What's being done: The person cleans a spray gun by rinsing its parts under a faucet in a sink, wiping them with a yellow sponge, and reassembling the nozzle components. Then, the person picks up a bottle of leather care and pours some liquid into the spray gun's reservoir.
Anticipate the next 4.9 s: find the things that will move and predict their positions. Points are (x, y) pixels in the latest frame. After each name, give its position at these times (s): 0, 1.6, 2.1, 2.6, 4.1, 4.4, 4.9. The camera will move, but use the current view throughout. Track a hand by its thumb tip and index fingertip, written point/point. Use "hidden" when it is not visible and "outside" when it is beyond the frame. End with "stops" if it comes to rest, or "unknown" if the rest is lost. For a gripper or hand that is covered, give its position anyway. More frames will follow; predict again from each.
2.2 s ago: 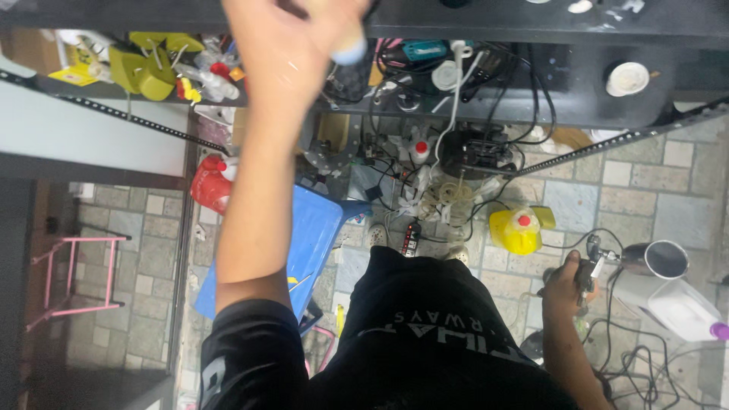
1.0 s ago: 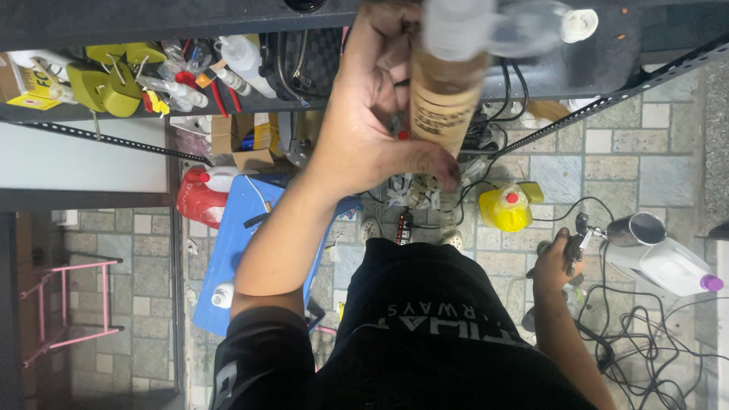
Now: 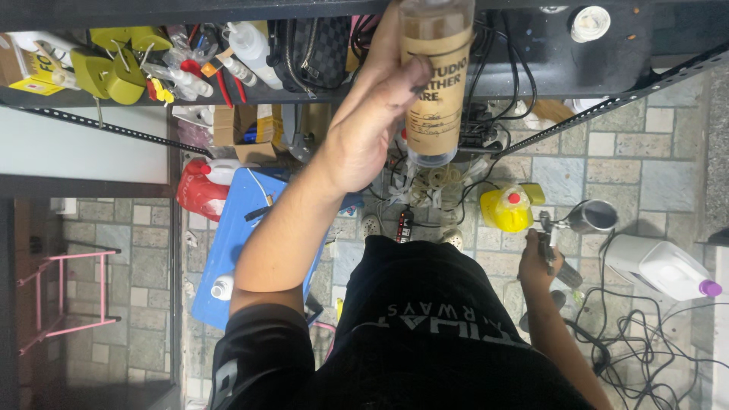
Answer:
metal spray gun with cup: (562, 229) (542, 180) (541, 176) (538, 181) (517, 195) (518, 196) (515, 188)
right hand: (532, 231)/(527, 238) (513, 199)/(510, 193) (509, 197)/(509, 189) (507, 200)/(507, 191) (489, 219)/(487, 211) stops

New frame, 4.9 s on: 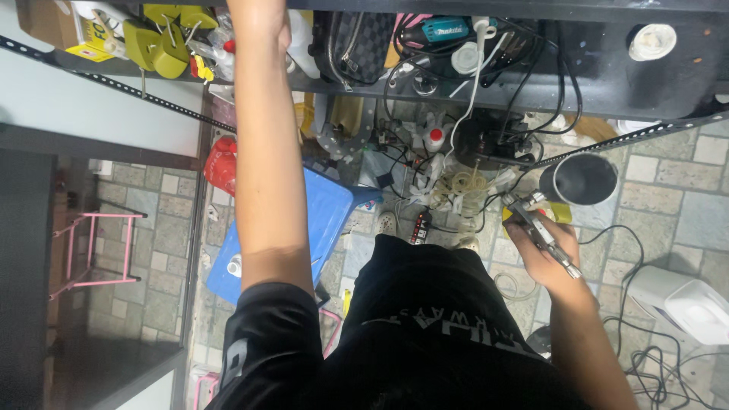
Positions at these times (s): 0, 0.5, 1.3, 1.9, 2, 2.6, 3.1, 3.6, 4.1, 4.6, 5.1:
metal spray gun with cup: (544, 206) (538, 202) (484, 213) (472, 216) (471, 216) (467, 223) (467, 232) (467, 236) (463, 240) (481, 252) (484, 261)
tall clear leather care bottle: hidden (382, 19) (470, 117) (446, 152) (444, 157) (429, 191) (422, 198) (422, 202) (411, 204) (409, 255) (398, 266)
right hand: (513, 230)/(510, 223) (505, 225)/(503, 216) (468, 239)/(467, 231) (459, 243)/(458, 235) (459, 244)/(458, 234) (456, 250)/(455, 237) (450, 250)/(449, 242) (446, 252)/(447, 240) (441, 252)/(443, 235) (439, 259)/(441, 234) (449, 248)/(451, 218)

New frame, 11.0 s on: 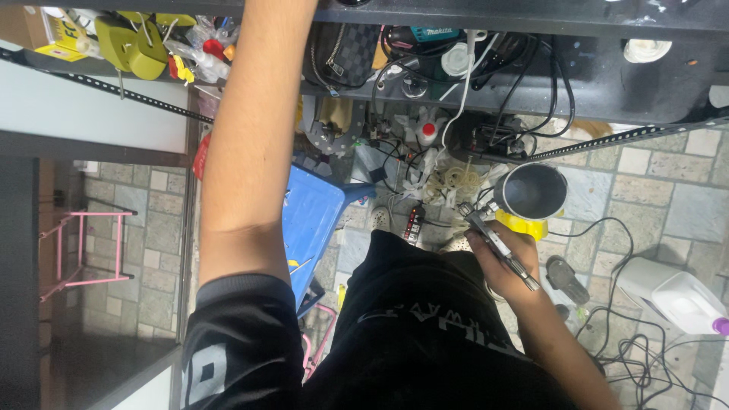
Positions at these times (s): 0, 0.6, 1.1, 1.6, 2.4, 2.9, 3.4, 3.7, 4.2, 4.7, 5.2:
metal spray gun with cup: (499, 218) (496, 217) (495, 217) (498, 217) (496, 223) (495, 223) (494, 225) (493, 227) (477, 238) (499, 270) (507, 284)
short whitish leather care bottle: hidden hidden hidden hidden (454, 85) (458, 97) (444, 88) (437, 97) (425, 198) (448, 239) (453, 244)
right hand: (470, 237)/(473, 230) (469, 235)/(469, 229) (467, 235)/(467, 229) (471, 236)/(470, 229) (468, 242)/(467, 233) (467, 243)/(466, 235) (466, 245)/(469, 234) (464, 246)/(467, 236) (452, 250)/(458, 245) (448, 261)/(446, 236) (450, 272)/(454, 242)

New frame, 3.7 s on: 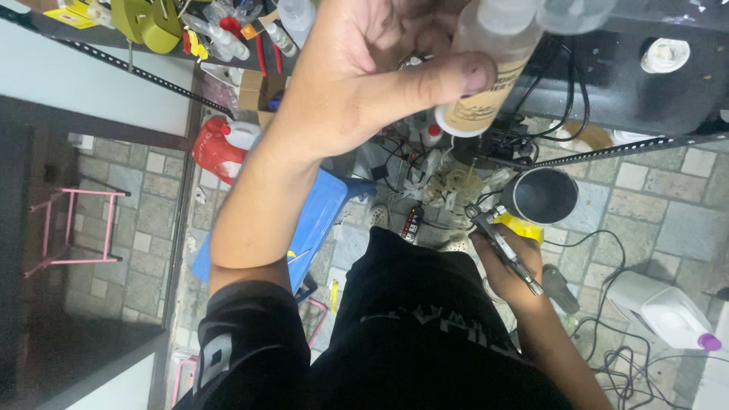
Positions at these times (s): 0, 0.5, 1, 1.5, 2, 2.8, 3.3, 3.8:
metal spray gun with cup: (505, 221) (489, 230) (513, 261) (518, 277) (523, 283) (520, 285) (514, 281) (518, 287)
short whitish leather care bottle: (487, 64) (456, 176) (485, 212) (491, 218) (496, 225) (492, 233) stops
left hand: (467, 90)/(471, 19) (470, 192)/(487, 146) (495, 262)/(511, 185) (504, 274)/(512, 179) (511, 284)/(510, 180) (507, 294)/(510, 204) (507, 284)/(509, 193) (510, 293)/(514, 194)
right hand: (474, 238)/(478, 229) (463, 241)/(469, 236) (460, 250)/(462, 224) (459, 263)/(467, 232) stops

